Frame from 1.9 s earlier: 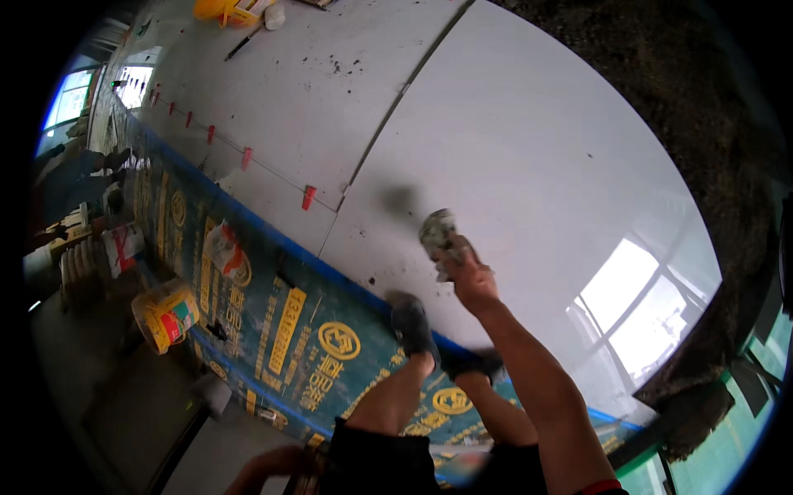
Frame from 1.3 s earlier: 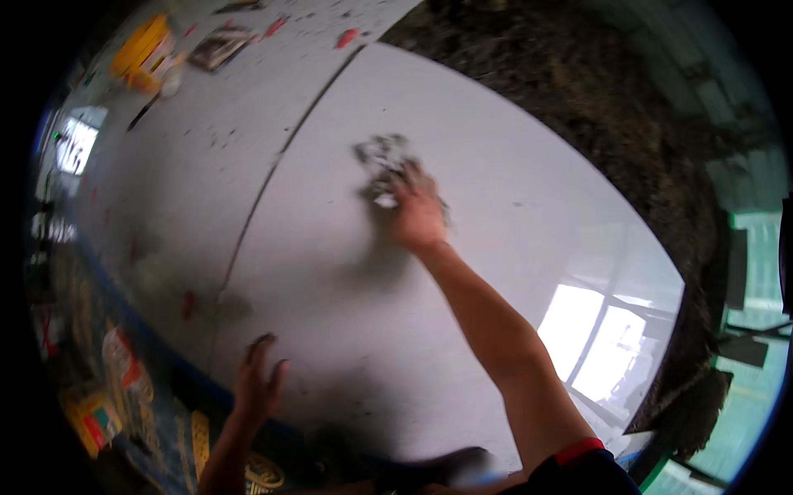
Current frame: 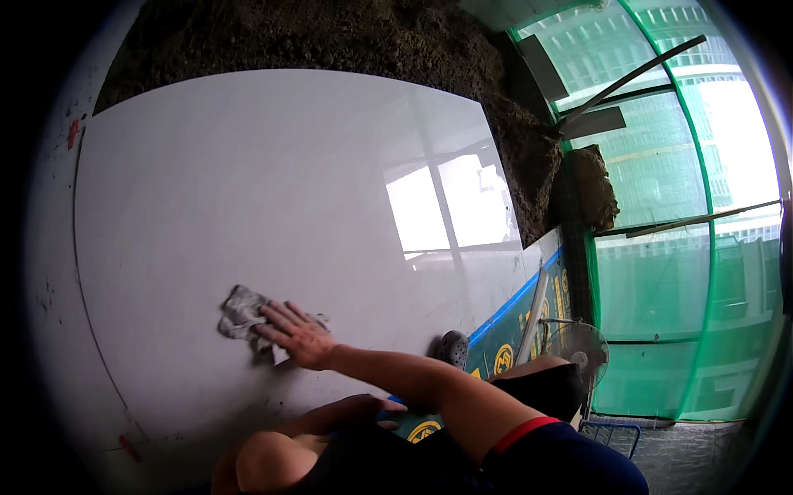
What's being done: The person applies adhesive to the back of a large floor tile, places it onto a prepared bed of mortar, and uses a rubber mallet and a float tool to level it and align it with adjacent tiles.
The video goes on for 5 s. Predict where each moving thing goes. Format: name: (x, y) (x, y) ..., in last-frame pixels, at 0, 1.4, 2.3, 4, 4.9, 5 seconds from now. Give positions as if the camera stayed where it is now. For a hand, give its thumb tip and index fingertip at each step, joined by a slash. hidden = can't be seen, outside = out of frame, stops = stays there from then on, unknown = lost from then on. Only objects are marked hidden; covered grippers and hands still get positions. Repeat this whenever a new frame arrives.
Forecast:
dirty grey-white cloth rag: (254, 319) (536, 209) (564, 253) hidden hidden hidden
left hand: (397, 425)/(407, 413) (372, 233)/(356, 208) (374, 228)/(358, 207) outside (116, 384)/(96, 388) (117, 353)/(98, 361)
right hand: (286, 349)/(258, 325) (529, 224)/(537, 211) (556, 264)/(562, 257) unknown

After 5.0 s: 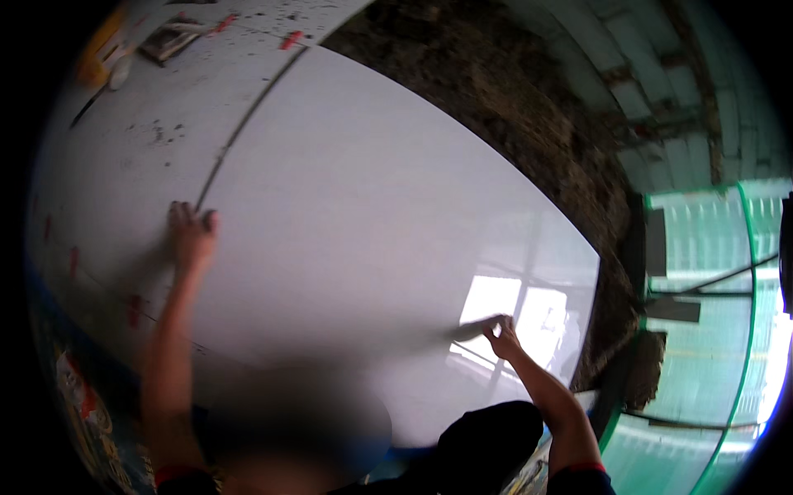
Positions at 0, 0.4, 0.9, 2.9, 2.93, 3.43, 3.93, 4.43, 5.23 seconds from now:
red rubber tile-beating float with white handle: (172, 40) (172, 40) (172, 40) (365, 171) (365, 173) (435, 214) (496, 322) (630, 289) (640, 244)
left hand: (210, 215)/(184, 202) (190, 159)/(159, 160) (188, 161)/(157, 162) (188, 141)/(154, 146) (187, 140)/(154, 145) (364, 293)/(341, 255) (348, 330)/(337, 296) (321, 326)/(300, 291) (312, 329)/(285, 295)
right hand: (484, 327)/(506, 318) (460, 236)/(483, 236) (310, 218)/(350, 196) (408, 236)/(404, 258) (406, 237)/(402, 258) (476, 240)/(473, 260) (535, 341)/(529, 357) (562, 311)/(552, 318) (562, 264)/(554, 274)

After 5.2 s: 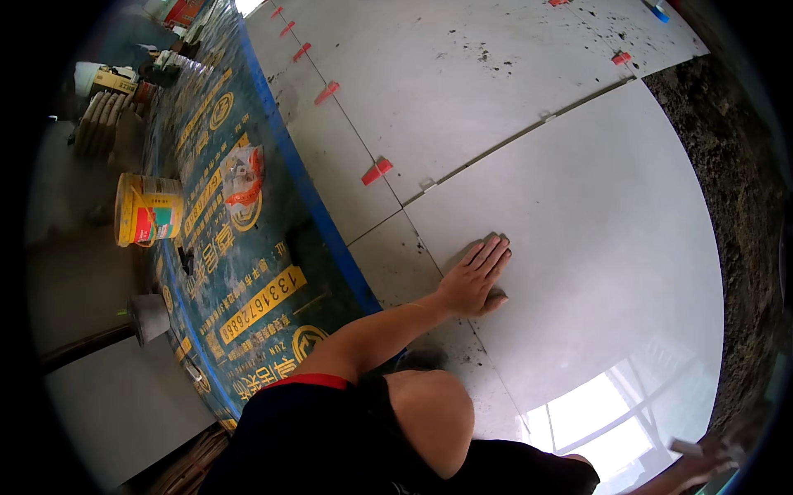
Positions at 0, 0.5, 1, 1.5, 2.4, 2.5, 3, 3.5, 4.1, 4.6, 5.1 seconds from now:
red rubber tile-beating float with white handle: hidden (608, 295) hidden (781, 247) (717, 316) (745, 371) (675, 342) (711, 420) (684, 479) (692, 486) (682, 416)
left hand: (505, 296)/(507, 253) (501, 288)/(498, 242) (579, 176)/(553, 135) unknown
right hand: (695, 404)/(683, 408) (618, 343)/(599, 358) (707, 455)/(699, 440) (759, 320)/(737, 324) (711, 360)/(691, 366) (714, 420)/(693, 419) (666, 356)/(639, 357) (679, 451)/(661, 444) outside/(637, 489) outside (670, 433)/(655, 439)

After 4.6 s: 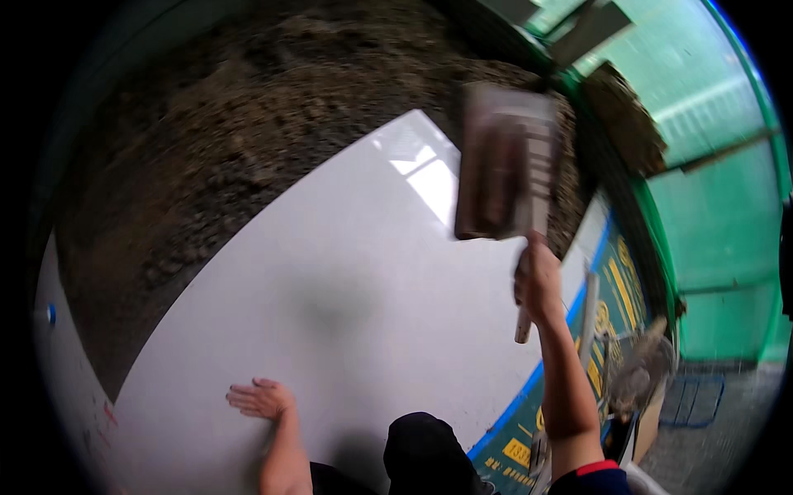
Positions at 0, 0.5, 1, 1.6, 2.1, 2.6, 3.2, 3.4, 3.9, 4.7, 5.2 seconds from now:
red rubber tile-beating float with white handle: (506, 165) (390, 214) (339, 211) (245, 301) (331, 232) (387, 212) (441, 230) (493, 277) (505, 281) (532, 231) (527, 236)
left hand: (251, 379)/(228, 390) (248, 368)/(227, 385) (251, 366)/(228, 381) (250, 362)/(229, 377) (246, 360)/(222, 370) (244, 358)/(220, 367) (239, 353)/(216, 361) stops
right hand: (522, 241)/(512, 274) (414, 234)/(423, 264) (358, 276)/(372, 290) (268, 310)/(296, 314) (357, 245)/(373, 272) (413, 231)/(418, 259) (483, 267)/(480, 296) (490, 326)/(482, 338) (495, 322)/(486, 339) (544, 283)/(530, 306) (528, 284)/(516, 310)

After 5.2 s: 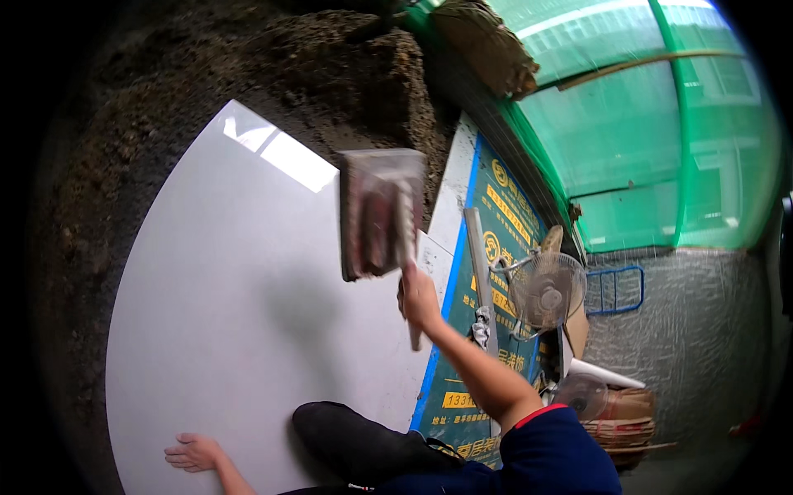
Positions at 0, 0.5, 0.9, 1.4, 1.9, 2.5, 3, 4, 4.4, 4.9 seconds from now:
red rubber tile-beating float with white handle: (382, 214) (318, 261) (302, 248) (288, 246) (288, 246) (296, 233) (310, 227) (322, 232) (356, 284) (306, 255)
left hand: (175, 435)/(164, 451) (178, 433)/(165, 451) (168, 424)/(158, 446) (245, 484)/(224, 483) (306, 475)/(276, 469) (323, 463)/(292, 470) (328, 464)/(301, 475) (331, 467)/(307, 475) stops
right hand: (397, 266)/(394, 293) (343, 286)/(352, 314) (321, 267)/(326, 294) (419, 234)/(418, 248) (413, 244)/(411, 254) (340, 270)/(349, 280) (375, 307)/(374, 301) (435, 290)/(432, 306) (409, 298)/(419, 315) (367, 281)/(371, 289)

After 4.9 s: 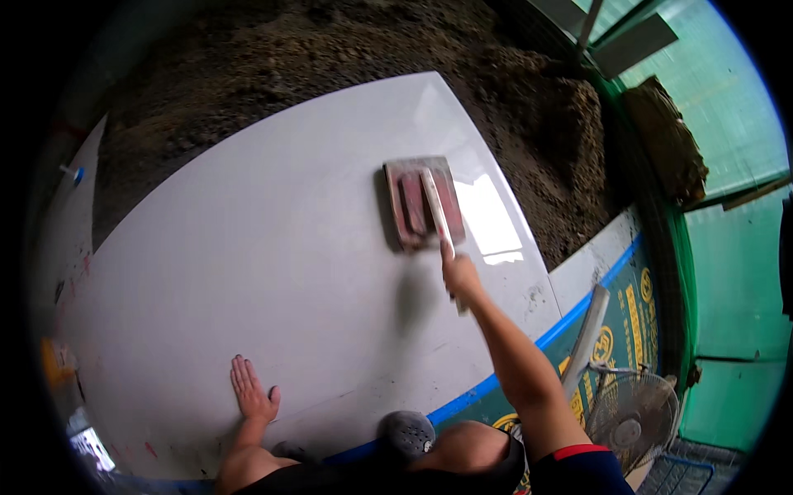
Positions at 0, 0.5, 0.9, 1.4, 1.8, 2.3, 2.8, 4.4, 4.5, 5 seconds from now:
red rubber tile-beating float with white handle: (424, 203) (410, 159) (356, 186) (274, 146) (249, 235) (183, 198) (182, 231) (136, 266) (97, 209) (115, 212)
left hand: (276, 391)/(247, 363) (259, 377)/(227, 371) (254, 381)/(223, 373) (198, 378)/(177, 384) (199, 388)/(179, 391) (156, 367)/(143, 381) stops
right hand: (455, 238)/(456, 263) (476, 187)/(478, 206) (373, 248)/(386, 267) (293, 159)/(316, 183) (247, 259)/(264, 272) (166, 226)/(186, 248) (158, 239)/(175, 256) (112, 277)/(126, 284) (97, 276)/(111, 288) (113, 299)/(133, 307)

